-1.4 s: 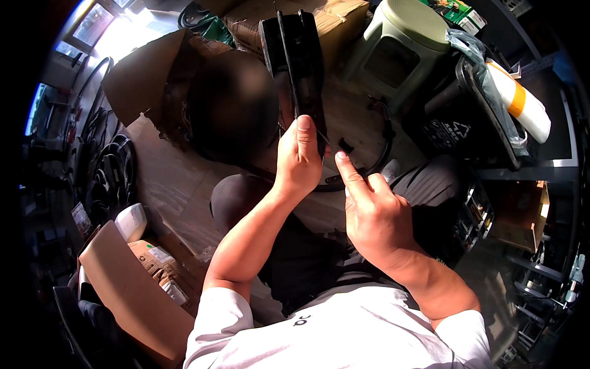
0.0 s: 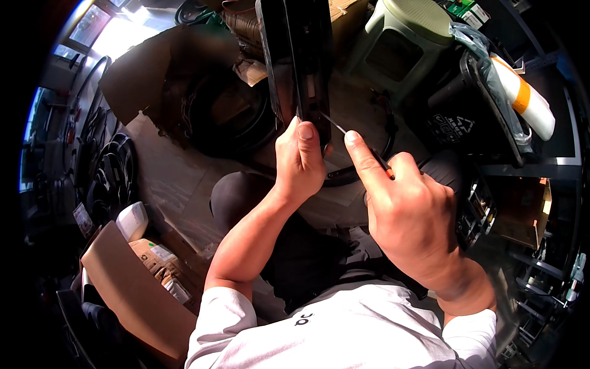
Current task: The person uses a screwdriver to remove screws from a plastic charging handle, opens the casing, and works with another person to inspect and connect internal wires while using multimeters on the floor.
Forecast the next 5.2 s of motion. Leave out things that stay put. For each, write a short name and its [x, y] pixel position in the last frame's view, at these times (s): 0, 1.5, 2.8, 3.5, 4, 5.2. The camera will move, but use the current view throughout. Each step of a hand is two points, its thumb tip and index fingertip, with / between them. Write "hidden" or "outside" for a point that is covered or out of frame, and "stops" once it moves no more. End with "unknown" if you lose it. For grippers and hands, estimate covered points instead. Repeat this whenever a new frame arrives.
black plastic charging handle: [297, 55] [382, 119] [408, 203] [409, 206] [411, 210] [412, 212]
orange and black screwdriver: [364, 148] [498, 100] [469, 220] [467, 214] [472, 217] [470, 223]
left hand: [306, 128]/[326, 139] [366, 189]/[342, 175] [376, 229]/[364, 206] [376, 219]/[361, 198] [379, 221]/[366, 197] [378, 223]/[370, 196]
right hand: [382, 184]/[355, 140] [520, 99]/[506, 98] [494, 239]/[475, 219] [481, 223]/[467, 210] [484, 227]/[472, 212] [475, 226]/[467, 213]

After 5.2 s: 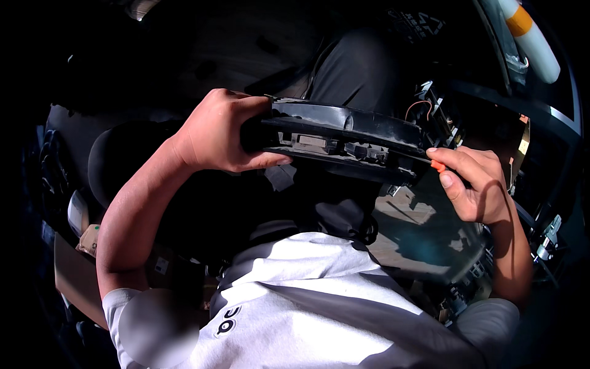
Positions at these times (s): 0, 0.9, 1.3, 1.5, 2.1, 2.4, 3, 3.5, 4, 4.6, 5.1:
black plastic charging handle: [339, 138] [334, 138] [330, 141] [326, 141] [315, 135] [334, 140] [344, 139] [346, 138] [358, 142] [375, 112] [376, 123]
orange and black screwdriver: [437, 165] [435, 172] [431, 171] [430, 172] [426, 165] [435, 170] [443, 168] [443, 166] [502, 195] [466, 227] [439, 229]
left hand: [281, 161]/[269, 119] [277, 163]/[262, 123] [273, 163]/[256, 124] [271, 163]/[256, 123] [261, 159]/[243, 122] [275, 166]/[263, 124] [274, 165]/[264, 133] [279, 165]/[265, 134] [290, 167]/[276, 134] [335, 188]/[324, 155] [373, 209]/[348, 180]
right hand: [445, 171]/[433, 149] [444, 181]/[433, 159] [438, 178]/[427, 157] [438, 179]/[426, 158] [436, 173]/[422, 152] [445, 180]/[431, 157] [448, 174]/[438, 157] [447, 172]/[439, 157] [505, 213]/[504, 170] [474, 262]/[470, 213] [478, 277]/[462, 230]

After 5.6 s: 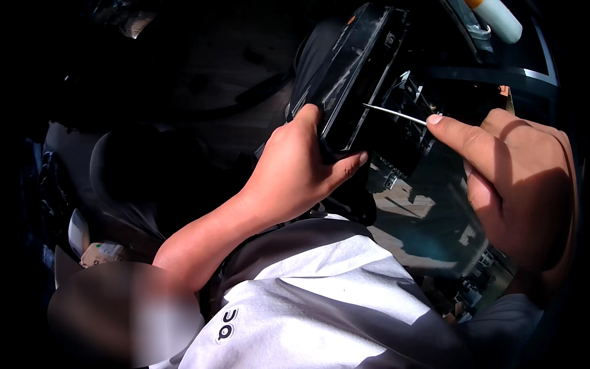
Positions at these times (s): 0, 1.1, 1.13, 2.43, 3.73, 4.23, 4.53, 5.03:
black plastic charging handle: [352, 78] [347, 74] [346, 74] [180, 33] [171, 37] [185, 10] [215, 28] [354, 79]
orange and black screwdriver: [431, 125] [407, 131] [406, 130] [422, 85] [345, 76] [424, 116] [473, 148] [425, 94]
left hand: [355, 158]/[337, 132] [315, 153]/[313, 129] [314, 153]/[313, 128] [129, 107]/[139, 101] [123, 114]/[117, 162] [112, 113]/[129, 97] [227, 154]/[225, 144] [320, 190]/[319, 167]
right hand: [488, 162]/[447, 120] [446, 152]/[414, 121] [446, 152]/[413, 121] [411, 113]/[391, 79] [392, 198]/[478, 130] [469, 227]/[508, 135] [528, 117]/[506, 96] [403, 141]/[372, 57]

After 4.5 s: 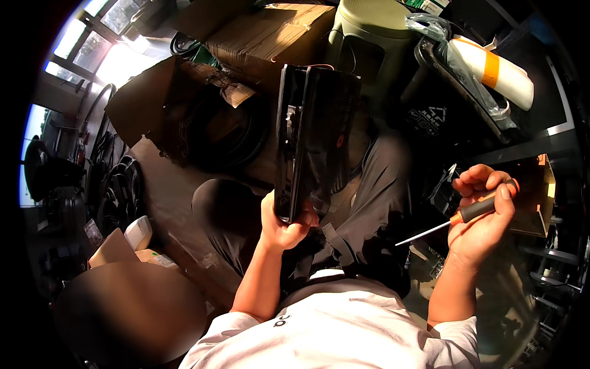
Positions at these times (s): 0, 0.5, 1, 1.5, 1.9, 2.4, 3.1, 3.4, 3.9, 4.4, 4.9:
black plastic charging handle: [309, 138] [386, 180] [381, 179] [375, 177] [378, 187] [376, 193] [372, 184] [367, 186] [369, 196] [366, 210] [355, 211]
orange and black screwdriver: [459, 218] [424, 187] [421, 187] [412, 190] [399, 212] [402, 195] [401, 195] [473, 153] [419, 155] [406, 151] [386, 151]
left hand: [308, 218]/[307, 212] [362, 254]/[363, 237] [374, 250]/[355, 238] [370, 246]/[353, 236] [375, 251]/[356, 242] [371, 252]/[355, 240] [366, 240]/[353, 230] [353, 239]/[348, 227] [347, 247]/[341, 238] [343, 262]/[339, 250] [344, 268]/[334, 257]
right hand: [500, 182]/[485, 173] [403, 215]/[398, 165] [389, 199]/[400, 156] [380, 190]/[402, 153] [398, 198]/[404, 166] [392, 192]/[402, 176] [396, 184]/[406, 160] [531, 125]/[506, 126] [469, 94]/[451, 115] [418, 87]/[416, 103] [386, 94]/[387, 108]

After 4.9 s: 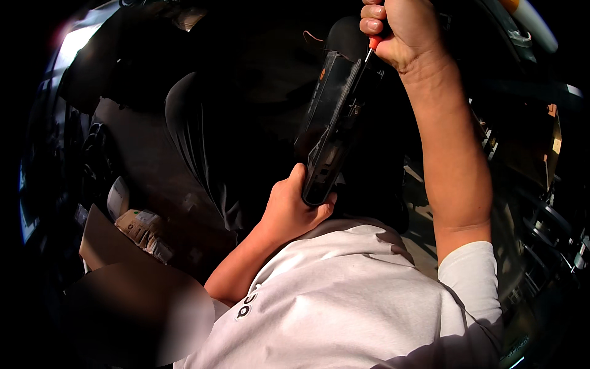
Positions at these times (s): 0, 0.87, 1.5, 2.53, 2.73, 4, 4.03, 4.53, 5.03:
black plastic charging handle: [336, 125] [315, 124] [330, 107] [309, 160] [304, 159] [275, 139] [283, 132] [281, 119] [284, 117]
orange and black screwdriver: [374, 42] [363, 40] [359, 51] [320, 62] [312, 56] hidden hidden [323, 203] [283, 214]
left hand: [326, 200]/[311, 187] [305, 206]/[302, 181] [326, 125]/[342, 82] [308, 114]/[301, 103] [304, 105]/[298, 90] [289, 69]/[278, 69] [289, 70]/[277, 71] [278, 65]/[260, 74] [279, 65]/[263, 72]

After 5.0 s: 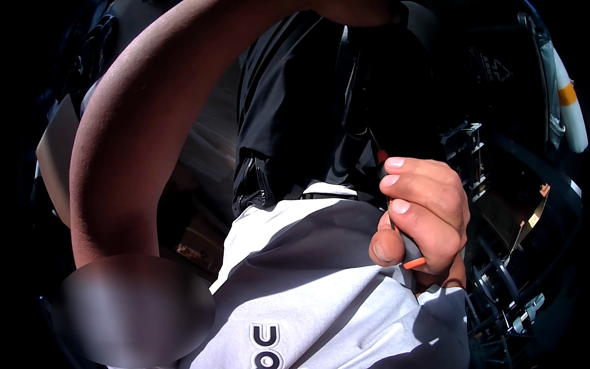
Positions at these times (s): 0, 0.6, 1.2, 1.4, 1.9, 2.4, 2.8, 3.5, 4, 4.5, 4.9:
black plastic charging handle: [364, 65] [366, 69] [364, 77] [367, 79] [366, 85] [366, 81] [368, 75] [367, 83] [366, 89] stops
orange and black screwdriver: [383, 161] [385, 169] [383, 169] [385, 170] [377, 178] [389, 170] [398, 158] [386, 170] [378, 180] [379, 184] [381, 177]
left hand: [399, 18]/[368, 12] [405, 24]/[378, 14] [387, 25]/[373, 14] [390, 27]/[379, 15] [393, 23]/[374, 14] [397, 24]/[369, 17] [392, 20]/[366, 14] [390, 27]/[377, 15] [395, 30]/[380, 17] [398, 27]/[375, 18] [388, 22]/[366, 18]
right hand: [372, 252]/[408, 202] [365, 254]/[394, 223] [371, 248]/[394, 220] [367, 250]/[391, 226] [356, 250]/[379, 233] [371, 242]/[405, 223] [391, 218]/[431, 197] [370, 242]/[395, 227] [355, 254]/[376, 239] [355, 260]/[381, 242] [364, 249]/[392, 231]

